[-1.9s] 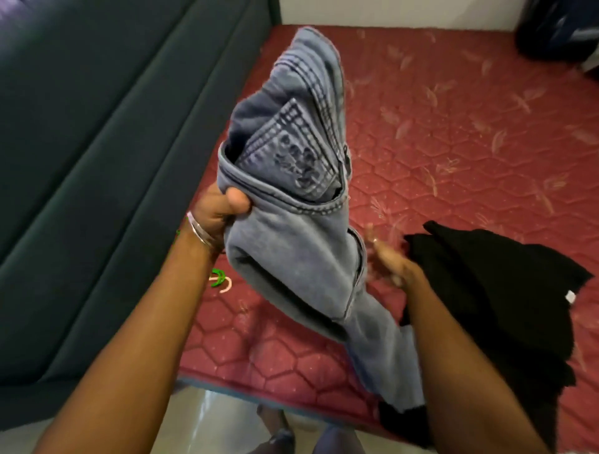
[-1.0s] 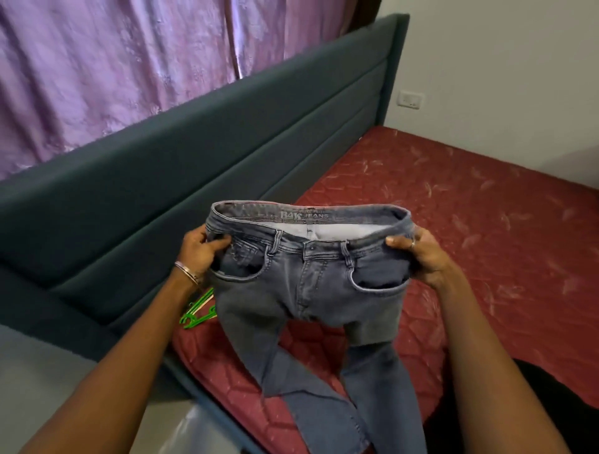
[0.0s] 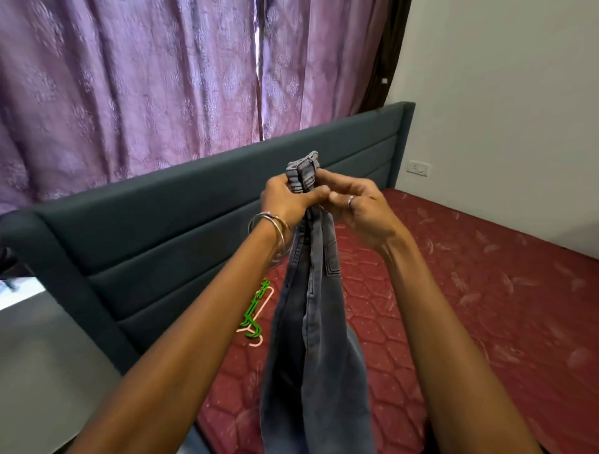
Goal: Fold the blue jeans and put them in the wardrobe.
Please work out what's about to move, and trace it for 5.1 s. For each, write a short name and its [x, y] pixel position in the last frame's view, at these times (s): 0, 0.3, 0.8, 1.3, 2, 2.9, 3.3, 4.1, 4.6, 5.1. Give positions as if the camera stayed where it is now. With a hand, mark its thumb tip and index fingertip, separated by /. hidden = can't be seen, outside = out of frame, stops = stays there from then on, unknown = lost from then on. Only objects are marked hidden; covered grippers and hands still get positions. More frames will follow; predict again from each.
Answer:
blue jeans: [316, 318] [311, 311] [284, 179] [275, 175] [362, 246] [314, 354] [300, 394] [307, 391] [312, 395] [311, 396]
left hand: [330, 190]/[316, 186] [300, 163]/[288, 158] [245, 22]/[205, 13] outside [274, 164]/[273, 157] [223, 333]/[218, 326] [231, 393]/[232, 379] outside/[333, 423] [372, 446]/[350, 440] [380, 399]/[372, 374]
right hand: [329, 200]/[317, 180] [300, 240]/[327, 223] [323, 242]/[322, 207] [232, 231]/[273, 225] [447, 285]/[446, 283] [329, 388]/[333, 375] outside [396, 408]/[404, 408] outside [435, 437]/[441, 432]

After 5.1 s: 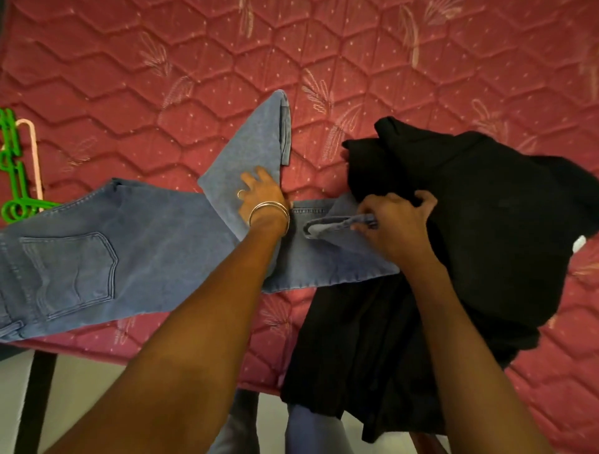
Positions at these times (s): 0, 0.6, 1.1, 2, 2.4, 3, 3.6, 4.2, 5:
blue jeans: [187, 248] [214, 243] [226, 243] [246, 238] [239, 244] [159, 249] [124, 257] [129, 261] [123, 260]
left hand: [277, 199]/[254, 173] [327, 235]/[335, 208] [287, 298]/[294, 259] [269, 294]/[279, 255] [293, 332]/[297, 271] [26, 283]/[67, 274] outside [75, 301]/[60, 255] [86, 296]/[72, 258]
right hand: [354, 221]/[360, 209] [388, 211]/[357, 210] [538, 202]/[472, 190] [369, 263]/[384, 269] [368, 247]/[393, 255] [132, 323]/[127, 308] [112, 284]/[132, 260] [83, 285]/[85, 248] [201, 238]/[209, 252]

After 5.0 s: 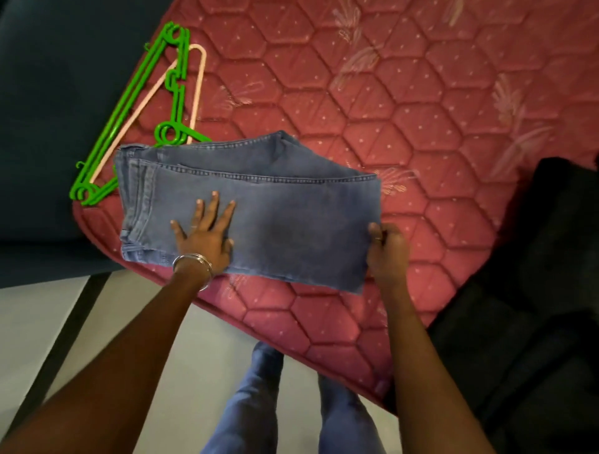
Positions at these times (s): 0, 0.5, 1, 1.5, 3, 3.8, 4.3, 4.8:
blue jeans: [257, 215] [307, 227] [379, 246] [390, 260] [332, 221] [374, 236] [375, 244] [323, 228]
green plastic hanger: [148, 117] [148, 117] [148, 117] [148, 117] [344, 146] [393, 228] [356, 222] [360, 233]
left hand: [229, 241]/[230, 200] [298, 252]/[295, 217] [344, 275]/[344, 241] [276, 224]/[287, 222] [246, 195]/[247, 190] [425, 274]/[407, 278] [365, 259]/[362, 264] [349, 270]/[356, 254]
right hand: [374, 221]/[369, 237] [390, 255]/[392, 249] [390, 285]/[406, 256] [387, 239]/[387, 239] [349, 148]/[356, 147] [482, 271]/[497, 249] [430, 272]/[439, 254] [351, 277]/[342, 265]

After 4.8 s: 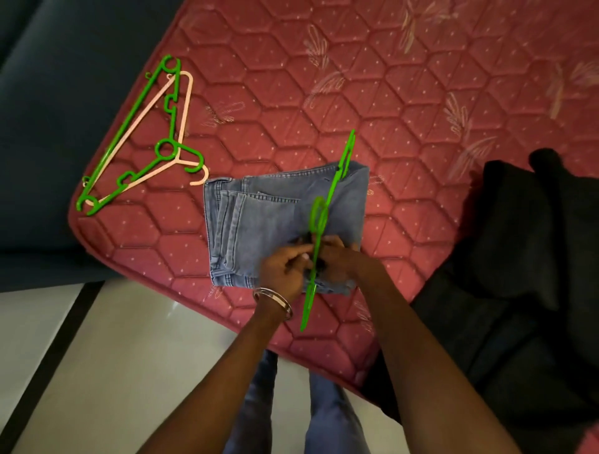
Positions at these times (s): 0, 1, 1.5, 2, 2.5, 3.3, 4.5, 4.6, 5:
blue jeans: [285, 225] [296, 222] [292, 211] [283, 226] [275, 219] [265, 224] hidden hidden hidden
green plastic hanger: [323, 229] [386, 230] [373, 221] [354, 229] [343, 223] [306, 199] hidden hidden hidden
left hand: [304, 257]/[311, 243] [362, 234]/[371, 199] [264, 238]/[255, 197] [249, 267]/[232, 203] [268, 236]/[267, 190] [250, 281]/[244, 232] unknown
right hand: [311, 266]/[306, 258] [392, 241]/[395, 234] [387, 232]/[386, 230] [370, 236]/[366, 235] [358, 232]/[357, 228] [330, 190]/[323, 192] unknown

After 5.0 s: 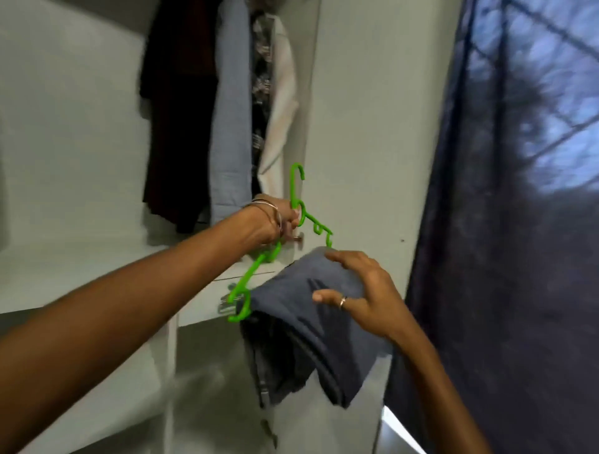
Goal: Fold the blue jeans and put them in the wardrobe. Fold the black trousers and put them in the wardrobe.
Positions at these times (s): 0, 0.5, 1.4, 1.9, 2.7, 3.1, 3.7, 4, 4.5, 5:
blue jeans: [314, 328] [194, 272] [57, 82] [33, 22] outside outside outside outside hidden hidden
green plastic hanger: [288, 234] [220, 173] outside outside outside outside outside hidden hidden hidden
left hand: [288, 220]/[294, 215] [193, 184]/[191, 163] [52, 18]/outside outside outside outside outside [78, 98]/[89, 93] [389, 355]/[405, 357] unknown
right hand: [313, 297]/[319, 258] [224, 225]/[237, 188] [99, 38]/outside outside outside outside outside [128, 128]/[136, 111] [455, 381]/[461, 367] unknown

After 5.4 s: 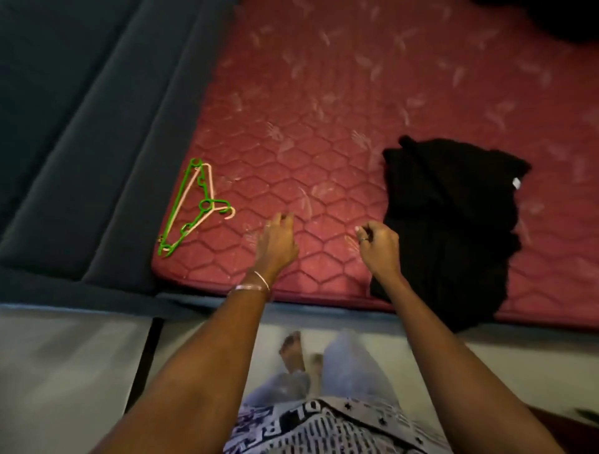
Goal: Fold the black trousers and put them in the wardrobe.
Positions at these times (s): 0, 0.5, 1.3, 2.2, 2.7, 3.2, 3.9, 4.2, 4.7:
black trousers: [451, 225] [451, 225] [550, 99] [462, 141] [389, 144] [282, 104] [166, 91] [194, 86] [235, 108]
left hand: [293, 245]/[291, 215] [345, 272]/[342, 266] [413, 213]/[417, 212] [447, 89]/[461, 93] outside [210, 110]/[208, 127] outside outside outside
right hand: [360, 232]/[362, 241] [450, 292]/[454, 293] [493, 211]/[486, 214] [468, 179]/[468, 178] outside outside outside outside outside

